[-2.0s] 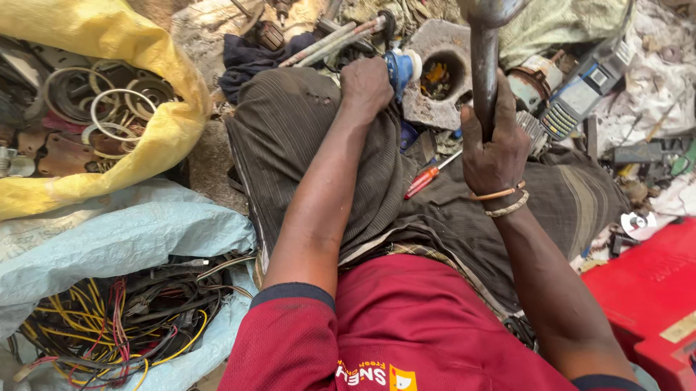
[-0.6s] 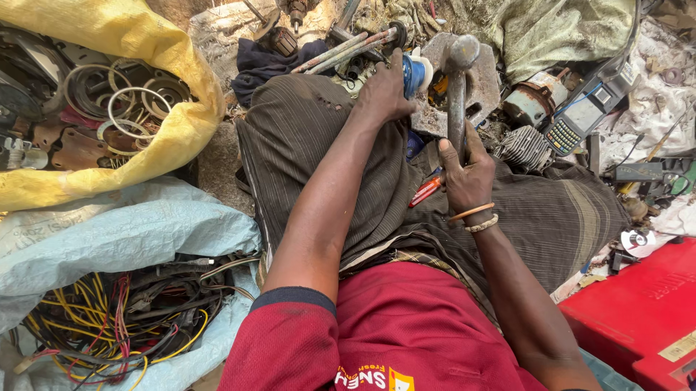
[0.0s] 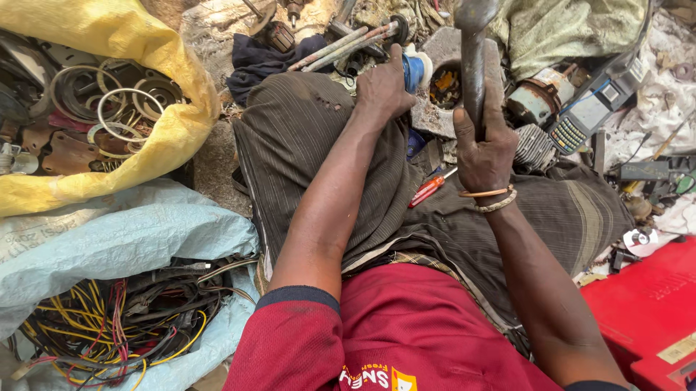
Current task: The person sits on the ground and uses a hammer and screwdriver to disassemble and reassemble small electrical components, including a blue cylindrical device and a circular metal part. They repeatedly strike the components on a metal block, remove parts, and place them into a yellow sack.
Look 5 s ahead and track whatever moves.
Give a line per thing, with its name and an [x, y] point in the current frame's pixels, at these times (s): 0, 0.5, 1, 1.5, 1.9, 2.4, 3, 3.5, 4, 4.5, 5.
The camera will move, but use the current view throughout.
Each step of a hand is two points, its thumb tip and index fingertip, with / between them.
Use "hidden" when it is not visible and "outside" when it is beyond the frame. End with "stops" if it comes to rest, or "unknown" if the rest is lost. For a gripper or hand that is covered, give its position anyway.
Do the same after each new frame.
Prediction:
steel hammer: [473, 65] [462, 89] [469, 86] [454, 102] [470, 96] [449, 100] [450, 94] [458, 81] [461, 96] [454, 85] [454, 101]
right hand: [457, 118]/[487, 87] [450, 132]/[477, 104] [453, 133]/[481, 106] [444, 136]/[471, 107] [451, 137]/[477, 111] [447, 132]/[469, 106] [447, 126]/[467, 100] [451, 123]/[474, 94] [457, 135]/[468, 114] [448, 119]/[461, 101] [446, 130]/[453, 125]

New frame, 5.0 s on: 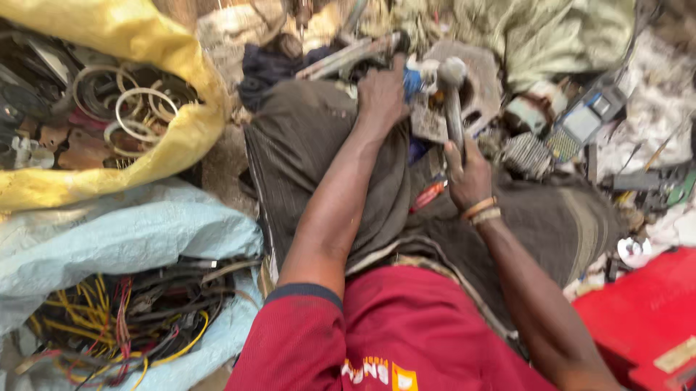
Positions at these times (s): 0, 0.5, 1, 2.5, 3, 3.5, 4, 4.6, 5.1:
steel hammer: [454, 111] [464, 167] [460, 177] stops
blue cylindrical device: [410, 83] [400, 85] [393, 82] [365, 21] [341, 25] [348, 21] [351, 22] [376, 28] [344, 29]
round white and metal cap: [435, 88] [439, 89] [434, 104] hidden hidden hidden hidden hidden hidden
blue plastic fragments: hidden [453, 62] [453, 62] [453, 62] [460, 62] [423, 87] hidden hidden [486, 95]
small metal spring ring: hidden hidden hidden [435, 106] [435, 106] [435, 106] [435, 106] [413, 52] hidden
left hand: [402, 103]/[395, 60] [396, 107]/[387, 62] [410, 92]/[384, 68] [396, 25]/outside [359, 16]/[330, 2] [371, 17]/[341, 1] [372, 18]/outside [398, 16]/[366, 12] [356, 10]/outside
right hand: [446, 138]/[453, 134] [465, 182]/[450, 187] [452, 99]/[454, 101] [622, 219]/[619, 219] [452, 70]/[459, 66] [419, 97]/[429, 95] [445, 114]/[448, 114] [414, 62]/[416, 56] [499, 69]/[488, 80]

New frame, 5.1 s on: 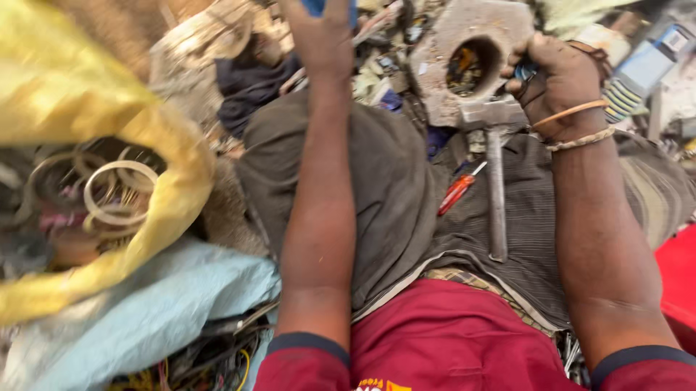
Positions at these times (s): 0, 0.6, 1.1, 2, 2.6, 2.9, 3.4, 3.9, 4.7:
blue cylindrical device: [326, 8] [316, 2] [318, 1] [322, 5] [329, 1] [324, 3] [323, 2] outside outside
blue plastic fragments: [524, 73] [535, 62] [544, 53] [573, 67] [528, 60] [510, 57] [595, 61] [486, 44] hidden
right hand: [537, 25]/[523, 41] [446, 83]/[456, 90] [529, 62]/[522, 57] [544, 70]/[532, 75] [443, 83]/[453, 84] [468, 66]/[468, 67] [572, 36]/[548, 55] outside/[460, 13] unknown

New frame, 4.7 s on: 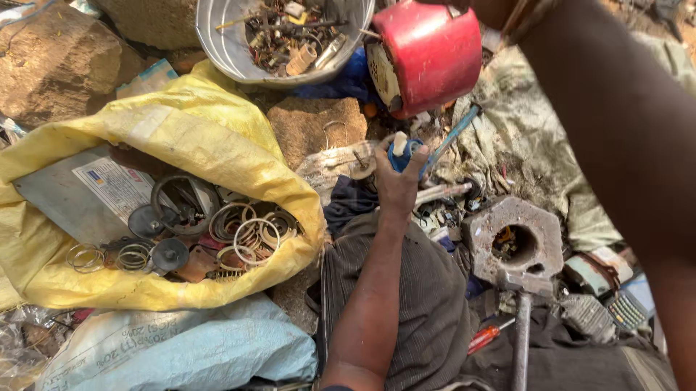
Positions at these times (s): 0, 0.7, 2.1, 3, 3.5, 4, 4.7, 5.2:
blue cylindrical device: [405, 155] [463, 176] [457, 195] [511, 236] [471, 207] [452, 191] stops
left hand: [424, 145]/[396, 133] [472, 179]/[453, 146] [403, 222]/[418, 193] [516, 244]/[507, 212] [477, 196]/[456, 202] [453, 181]/[430, 184] [450, 183]/[425, 180] [451, 182]/[425, 179]

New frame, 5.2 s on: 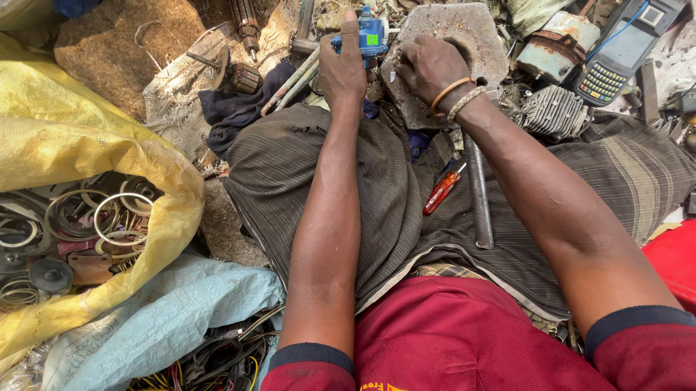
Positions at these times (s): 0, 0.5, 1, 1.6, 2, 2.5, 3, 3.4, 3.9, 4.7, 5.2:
blue cylindrical device: [367, 37] [364, 38] [368, 37] [363, 43] [363, 45] [364, 45] [368, 42] [372, 38] [383, 33] [377, 36] [382, 36]
left hand: [346, 24]/[330, 36] [346, 24]/[338, 43] [351, 23]/[332, 35] [349, 31]/[336, 43] [349, 33]/[337, 44] [349, 35]/[338, 44] [352, 32]/[335, 39] [357, 26]/[346, 39] [366, 26]/[357, 34] [359, 25]/[345, 33] [339, 9]/[351, 27]
right hand: [403, 67]/[416, 64] [404, 59]/[411, 65] [464, 23]/[468, 25] [430, 29]/[430, 23] [423, 31]/[422, 23] [410, 53]/[413, 48] outside/[518, 9] [437, 66]/[442, 68] [443, 73]/[468, 69] [474, 55]/[479, 51] [283, 78]/[270, 56]

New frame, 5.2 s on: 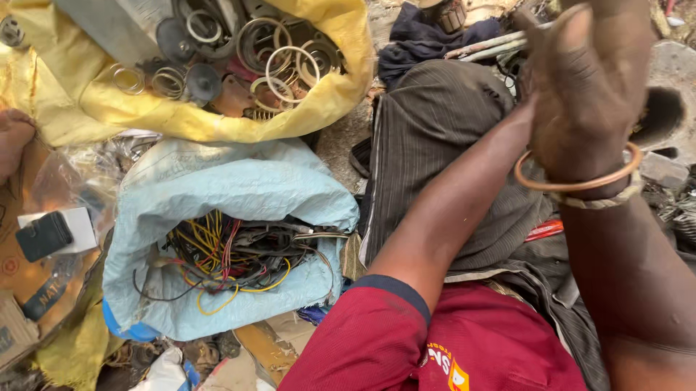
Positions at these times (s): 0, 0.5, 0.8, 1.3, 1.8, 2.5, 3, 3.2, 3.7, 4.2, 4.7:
steel hammer: [610, 219] [608, 218] [605, 211] outside outside [661, 140] [635, 145] [646, 159] [580, 235] stops
blue cylindrical device: [591, 57] [595, 61] [576, 69] [581, 72] [582, 77] [580, 76] [582, 78] [585, 82] [608, 111] [578, 58] [581, 60]
small white plastic piece: hidden hidden hidden hidden hidden hidden hidden hidden [614, 142] [602, 163] hidden
left hand: [583, 4]/[565, 30] [611, 36]/[568, 25] [581, 46]/[544, 38] [586, 48]/[558, 31] [590, 50]/[559, 35] [587, 52]/[562, 31] [587, 55]/[567, 34] [596, 52]/[573, 26] [625, 74]/[607, 90] [573, 28]/[569, 52] [574, 29]/[581, 40]
right hand: [569, 31]/[565, 3] [609, 198]/[627, 195] [596, 193]/[584, 192] [651, 169]/outside [659, 178]/outside [626, 154]/[687, 129] [618, 155]/[675, 132] [614, 169]/[654, 150] [605, 160]/[638, 148] [612, 167]/[620, 157] outside

